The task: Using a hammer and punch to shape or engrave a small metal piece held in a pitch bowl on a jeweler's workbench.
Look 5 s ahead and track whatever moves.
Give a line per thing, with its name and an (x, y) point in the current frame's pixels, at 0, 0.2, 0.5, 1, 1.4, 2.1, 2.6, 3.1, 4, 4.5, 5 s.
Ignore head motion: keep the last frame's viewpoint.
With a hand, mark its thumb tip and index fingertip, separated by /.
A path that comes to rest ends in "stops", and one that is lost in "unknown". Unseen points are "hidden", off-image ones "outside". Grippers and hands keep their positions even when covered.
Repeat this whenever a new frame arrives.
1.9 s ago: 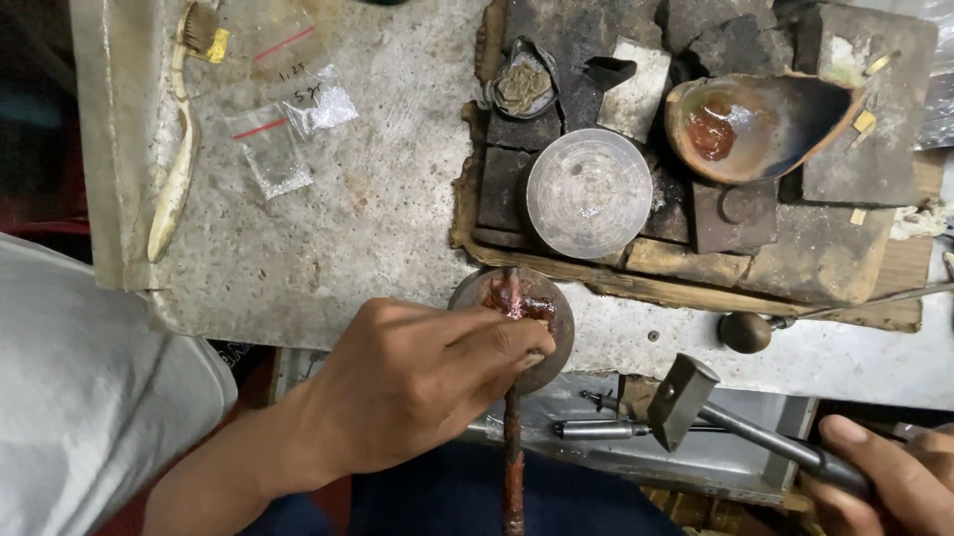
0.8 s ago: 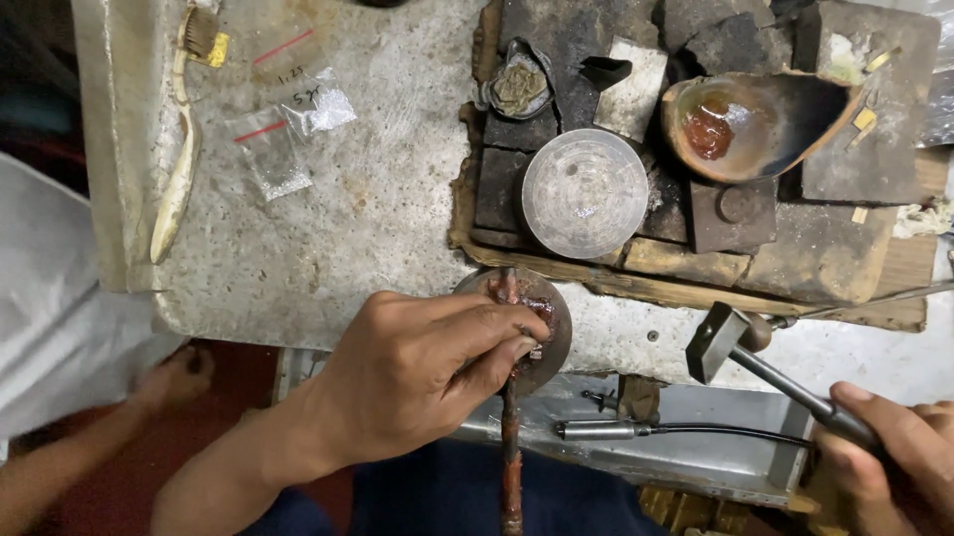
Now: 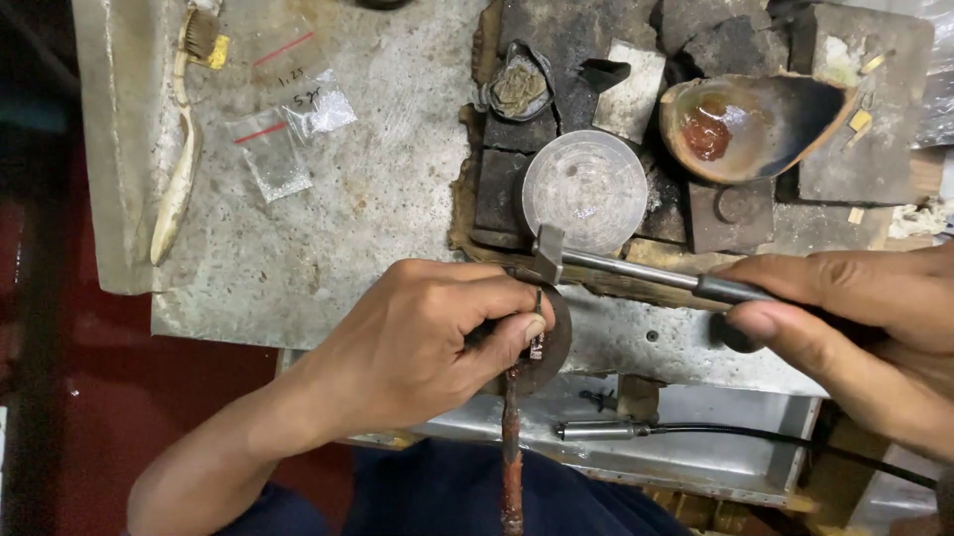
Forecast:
small steel hammer with black grip: (678, 280) (682, 299) (690, 319) (700, 426) (691, 434) (848, 400) (866, 346) (846, 354) (788, 401) (725, 418) (655, 437)
thin steel punch: (538, 308) (538, 313) (540, 332) (550, 376) (555, 373) (513, 335) (515, 330) (502, 343) (496, 364) (507, 370) hidden
left hand: (540, 320)/(530, 336) (537, 323)/(502, 347) (535, 330)/(511, 351) (546, 356)/(539, 362) (537, 350)/(543, 360) (513, 341)/(530, 331) (514, 336)/(533, 324) (509, 349)/(525, 330) (509, 372)/(520, 344) (516, 427)/(522, 348) (533, 379)/(535, 341)
right hand: (756, 319)/(710, 268) (750, 341)/(712, 288) (772, 371)/(736, 290) (757, 468)/(755, 377) (736, 468)/(746, 400) (886, 446)/(882, 395) (883, 390)/(876, 361) (861, 399)/(862, 357) (830, 450)/(840, 385) unknown

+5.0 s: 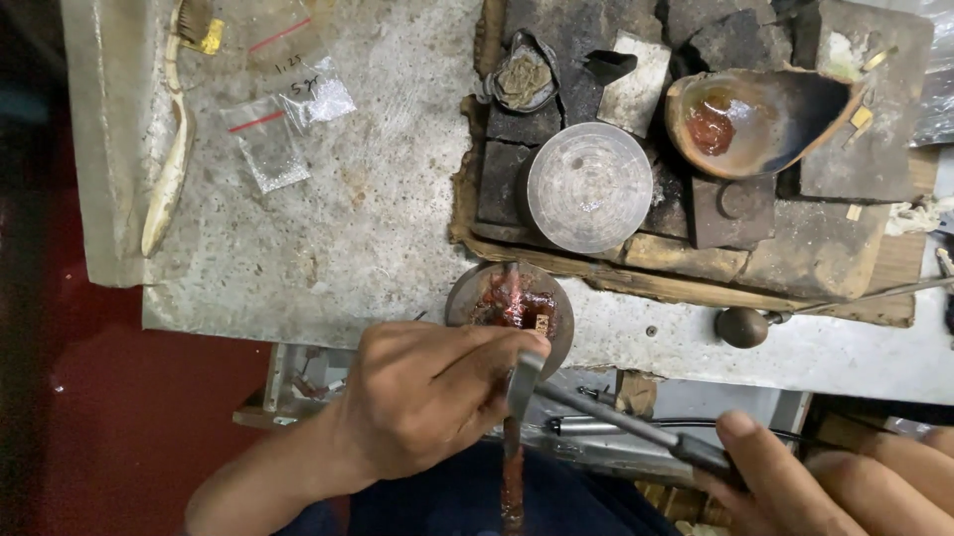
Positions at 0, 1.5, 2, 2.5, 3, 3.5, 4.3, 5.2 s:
small steel hammer with black grip: (653, 435) hidden (857, 348) (857, 314) (842, 311) (881, 331) (789, 490) hidden
thin steel punch: hidden (497, 351) (504, 345) (502, 335) (493, 349) (479, 437) (476, 305) (555, 292)
red pitch-coated stick with metal nameplate: (513, 418) (513, 418) (513, 418) (513, 418) (513, 418) (513, 418) (620, 393) (651, 346)
left hand: (536, 379)/(537, 340) (505, 357)/(520, 340) (508, 353)/(524, 333) (508, 344)/(526, 330) (501, 355)/(516, 337) (483, 430)/(500, 438) (491, 332)/(509, 306) (553, 303)/(560, 307)

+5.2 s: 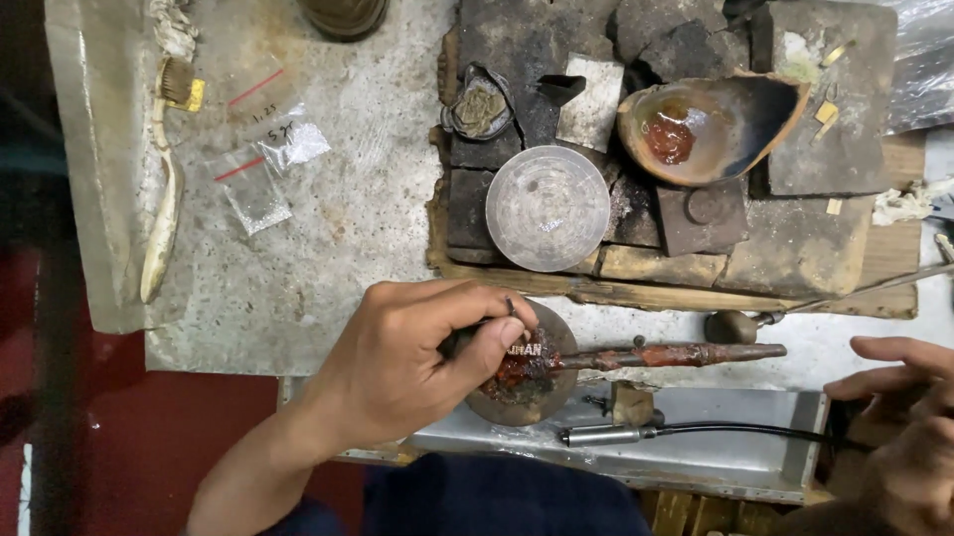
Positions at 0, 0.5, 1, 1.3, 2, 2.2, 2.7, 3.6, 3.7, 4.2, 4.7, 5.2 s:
small steel hammer with black grip: hidden hidden (932, 379) (858, 353) (667, 253) (664, 272) (700, 356) (815, 416) (769, 399) (725, 344) (831, 407) (808, 397)
thin steel punch: (514, 313) (509, 311) (512, 312) (520, 312) (527, 307) (528, 309) (532, 343) (489, 338) (445, 311) (430, 336) (538, 305) (538, 298)
red pitch-coated stick with metal nameplate: (626, 357) (626, 357) (626, 357) (626, 357) (626, 357) (626, 357) (626, 357) (626, 357) (618, 363) (617, 334) stops
left hand: (510, 325)/(522, 327) (509, 322)/(522, 328) (508, 321)/(498, 348) (516, 325)/(513, 340) (527, 322)/(539, 325) (530, 325)/(541, 326) (524, 352)/(521, 346) (489, 348)/(505, 332) (450, 332)/(473, 315) (436, 351)/(457, 336) (536, 323)/(530, 330) (545, 320)/(498, 345)
right hand: (906, 403)/(866, 343) (933, 402)/(855, 358) (920, 397)/(842, 361) (864, 392)/(859, 371) (725, 289)/(695, 253) (721, 294)/(704, 282) (768, 399)/(734, 306) (765, 438)/(785, 381) (747, 424)/(794, 392) (721, 311)/(767, 330) (840, 421)/(830, 426) (822, 411)/(806, 400)

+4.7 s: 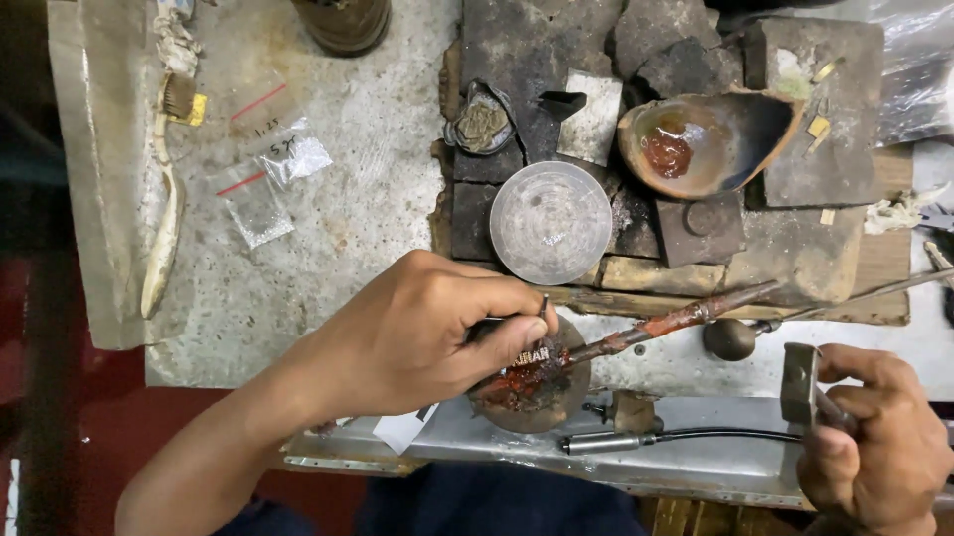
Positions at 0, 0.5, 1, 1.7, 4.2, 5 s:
small steel hammer with black grip: (827, 409) (805, 400) (788, 392) (660, 314) (941, 309) (861, 290)
thin steel punch: (543, 311) (543, 304) (541, 308) (529, 330) (495, 334) (487, 364)
left hand: (541, 329)/(535, 336) (550, 326)/(503, 351) (543, 330)/(531, 341) (524, 329)/(509, 344) (491, 342)/(513, 338) (494, 371)/(508, 350)
right hand: (837, 423)/(827, 428) (819, 413)/(803, 402) (801, 409)/(802, 394) (740, 348)/(705, 291) (914, 355)/(866, 344) (869, 329)/(839, 322)

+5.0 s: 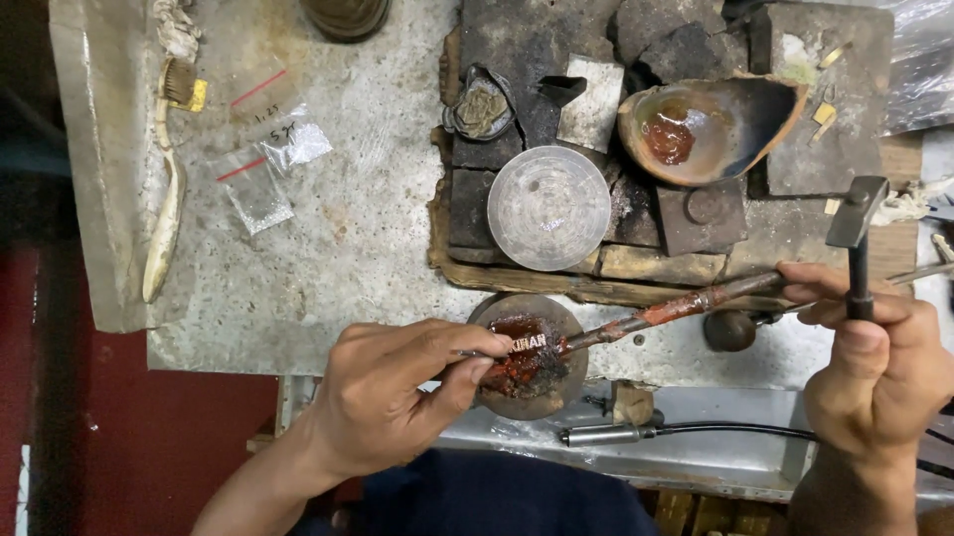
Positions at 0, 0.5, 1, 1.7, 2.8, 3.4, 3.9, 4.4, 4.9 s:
small steel hammer with black grip: (860, 283) (763, 408) (634, 529) (731, 450) (753, 426) (728, 370) (637, 295) (651, 325) (696, 446)
thin steel punch: (477, 354) (489, 360) (483, 343) (468, 363) (498, 347) (514, 339) (504, 337) (505, 353) (510, 388)
red pitch-coated stick with metal nameplate: (629, 325) (620, 407) (522, 443) (505, 440) stops
left hand: (484, 361)/(498, 341) (492, 374)/(505, 341) (481, 357)/(500, 335) (467, 370)/(483, 350) (494, 355)/(504, 358) (511, 352)/(514, 350) (502, 349)/(512, 343) (503, 360)/(501, 359) (502, 386)/(505, 381)
right hand: (867, 322)/(837, 316) (742, 451)/(764, 454) (575, 494)/(542, 481) (668, 480)/(699, 487) (714, 447)/(720, 460) (744, 404)/(736, 354) (710, 308)/(665, 264) (724, 358)/(678, 296) (757, 487)/(745, 394)

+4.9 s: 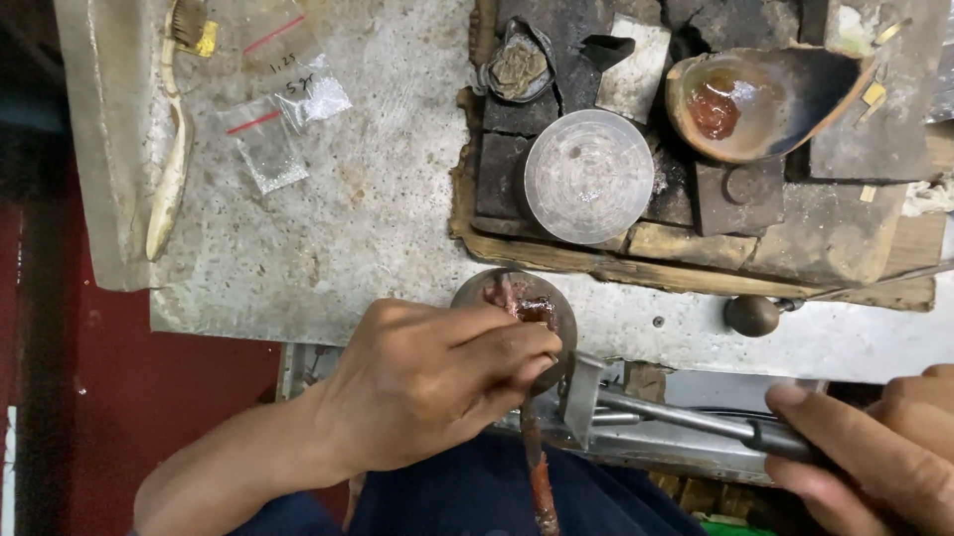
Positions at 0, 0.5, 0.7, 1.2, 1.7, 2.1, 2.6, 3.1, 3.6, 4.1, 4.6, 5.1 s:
small steel hammer with black grip: (724, 427) (719, 293) (691, 286) (705, 378) (693, 412) (769, 395) (816, 366) (810, 360) (796, 354) (748, 304) (693, 286) (702, 389)
thin steel punch: (550, 359) (556, 302) (551, 304) (554, 344) (552, 326) (550, 311) (550, 293) (549, 296) (548, 294) (546, 287) (552, 292) hidden
left hand: (541, 357)/(546, 352) (549, 321)/(552, 325) (546, 321)/(554, 314) (542, 352)/(550, 342) (551, 359)/(551, 355) (551, 325)/(565, 316) (555, 305)/(555, 312) (549, 311)/(558, 306) (549, 310)/(557, 305) (550, 303)/(542, 316) (558, 309)/(541, 327) (544, 349)/(546, 347)
right hand: (786, 469)/(781, 376) (796, 329)/(761, 291) (770, 303)/(729, 279) (777, 430)/(760, 347) (741, 460)/(750, 390) (812, 439)/(790, 374) (846, 403)/(816, 372) (840, 396)/(815, 370) (824, 398)/(812, 349) (792, 347)/(767, 314) (760, 308)/(721, 285) (756, 429)/(753, 358)

